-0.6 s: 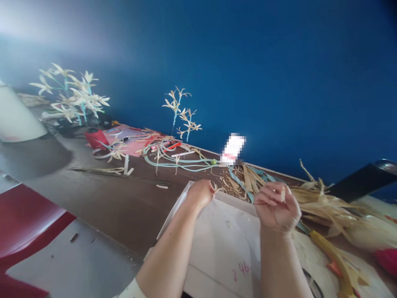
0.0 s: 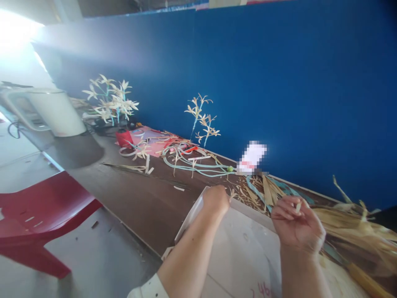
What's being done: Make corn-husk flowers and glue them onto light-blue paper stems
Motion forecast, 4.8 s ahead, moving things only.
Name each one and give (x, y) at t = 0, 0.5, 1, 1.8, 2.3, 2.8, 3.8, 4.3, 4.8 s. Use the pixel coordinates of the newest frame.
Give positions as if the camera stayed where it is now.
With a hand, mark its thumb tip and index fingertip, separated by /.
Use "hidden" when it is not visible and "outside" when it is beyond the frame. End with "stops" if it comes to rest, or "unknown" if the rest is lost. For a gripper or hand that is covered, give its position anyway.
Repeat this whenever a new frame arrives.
small corn-husk flower piece: (231, 195) (231, 194) (229, 178) (256, 194) (255, 191) (250, 184) (242, 176) (246, 181) (245, 186)
short corn-husk strip: (298, 206) (293, 207) (283, 204) (265, 195) (267, 197) hidden hidden hidden hidden
long thin corn-husk strip: hidden hidden hidden hidden hidden hidden (291, 202) (323, 201) (254, 192)
left hand: (229, 199)/(226, 199) (227, 198)/(226, 197) (229, 178)/(227, 181) (256, 196)/(256, 201) (252, 195)/(255, 197) (249, 189)/(251, 189) (244, 180)/(243, 180) (246, 185)/(248, 186) (248, 194)/(251, 197)
right hand: (302, 207)/(302, 203) (298, 204)/(299, 200) (294, 198)/(293, 199) (271, 193)/(269, 190) (273, 194)/(271, 192) (317, 202)/(314, 209) (297, 214)/(295, 213) (312, 200)/(316, 198) (256, 200)/(250, 188)

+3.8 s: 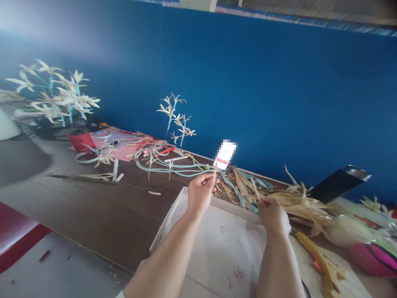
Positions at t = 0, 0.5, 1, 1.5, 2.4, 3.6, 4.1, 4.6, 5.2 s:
small corn-husk flower piece: (215, 172) (219, 177) (218, 182) (227, 187) (223, 183) (225, 186) (222, 182) (225, 185) (222, 188)
long thin corn-husk strip: (256, 190) (278, 186) (226, 186) (232, 186) (230, 188) (232, 186) (226, 186) (232, 181) (234, 190)
left hand: (216, 176)/(217, 176) (219, 181)/(221, 181) (221, 189)/(224, 191) (227, 193)/(227, 190) (225, 188)/(228, 195) (221, 188)/(222, 194) (221, 187)/(222, 193) stops
right hand: (261, 200)/(260, 199) (270, 187)/(273, 185) (227, 193)/(223, 183) (233, 191)/(230, 183) (229, 192)/(224, 187) (236, 187)/(235, 181) (227, 189)/(223, 183) (249, 189)/(251, 179) (240, 186)/(238, 190)

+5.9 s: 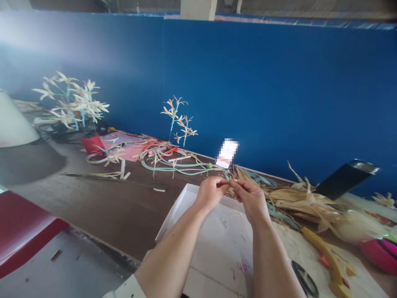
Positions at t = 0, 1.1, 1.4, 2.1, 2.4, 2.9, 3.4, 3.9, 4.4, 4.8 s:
black-handled scissors: (300, 275) (292, 259) (274, 237) (234, 187) (232, 194) (229, 198) (230, 199) (237, 191) (245, 190) (247, 191)
small corn-husk flower piece: (228, 182) (222, 179) (219, 175) (214, 170) (216, 170) (217, 170) (217, 171) (219, 171) (231, 187) (229, 183)
left hand: (228, 185)/(231, 185) (222, 183)/(223, 183) (219, 177)/(220, 178) (214, 171)/(214, 171) (216, 171)/(215, 172) (217, 171)/(216, 172) (217, 171)/(217, 172) (218, 172)/(221, 175) (234, 186)/(235, 189) (229, 182)/(229, 185)
right hand: (232, 181)/(231, 180) (305, 275)/(299, 262) unknown

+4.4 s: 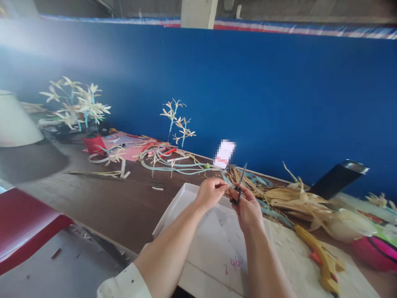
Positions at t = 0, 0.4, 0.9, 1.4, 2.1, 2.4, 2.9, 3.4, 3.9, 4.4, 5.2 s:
black-handled scissors: (239, 188) (240, 189) (239, 189) (236, 193) (229, 205) (228, 205) (233, 203) (248, 199) (243, 202) hidden hidden
small corn-husk flower piece: (226, 185) (224, 182) (225, 183) (220, 176) (220, 177) (218, 174) (214, 172) (216, 173) (217, 173) (217, 174) (223, 173)
left hand: (229, 184)/(230, 188) (225, 181)/(225, 184) (226, 183)/(229, 182) (222, 178)/(221, 180) (221, 178)/(221, 179) (219, 174)/(218, 177) (215, 172)/(214, 175) (217, 173)/(216, 177) (218, 174)/(217, 178) (218, 175)/(218, 178) (221, 176)/(222, 176)
right hand: (232, 189)/(235, 184) (231, 188)/(236, 185) (232, 188)/(235, 186) (230, 193)/(234, 190) (227, 209)/(233, 213) (227, 208)/(234, 212) (233, 206)/(238, 204) (250, 201)/(252, 196) (245, 203)/(244, 198) (248, 197)/(246, 192) (234, 193)/(234, 195)

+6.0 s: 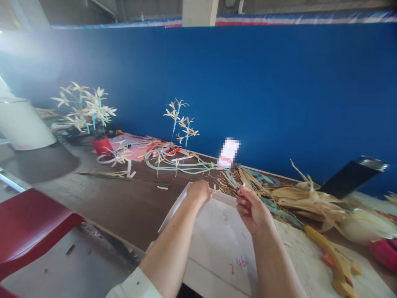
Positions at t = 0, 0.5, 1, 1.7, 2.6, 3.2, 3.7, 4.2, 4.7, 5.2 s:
small corn-husk flower piece: (214, 190) (236, 183) (240, 186) (240, 187) (239, 187) stops
small pale husk petal: (243, 188) (253, 185) (254, 184) (253, 185) stops
left hand: (211, 197)/(211, 198) (231, 182)/(233, 182) (237, 186)/(235, 185) (237, 188)/(238, 186) (234, 187)/(236, 185) (235, 187)/(234, 184) (236, 187)/(234, 185) (232, 187)/(234, 186) (235, 187)/(236, 187) (232, 185)/(236, 184)
right hand: (243, 187)/(244, 191) (250, 186)/(251, 188) (250, 187)/(252, 188) (249, 187)/(251, 187) (247, 186)/(249, 189) stops

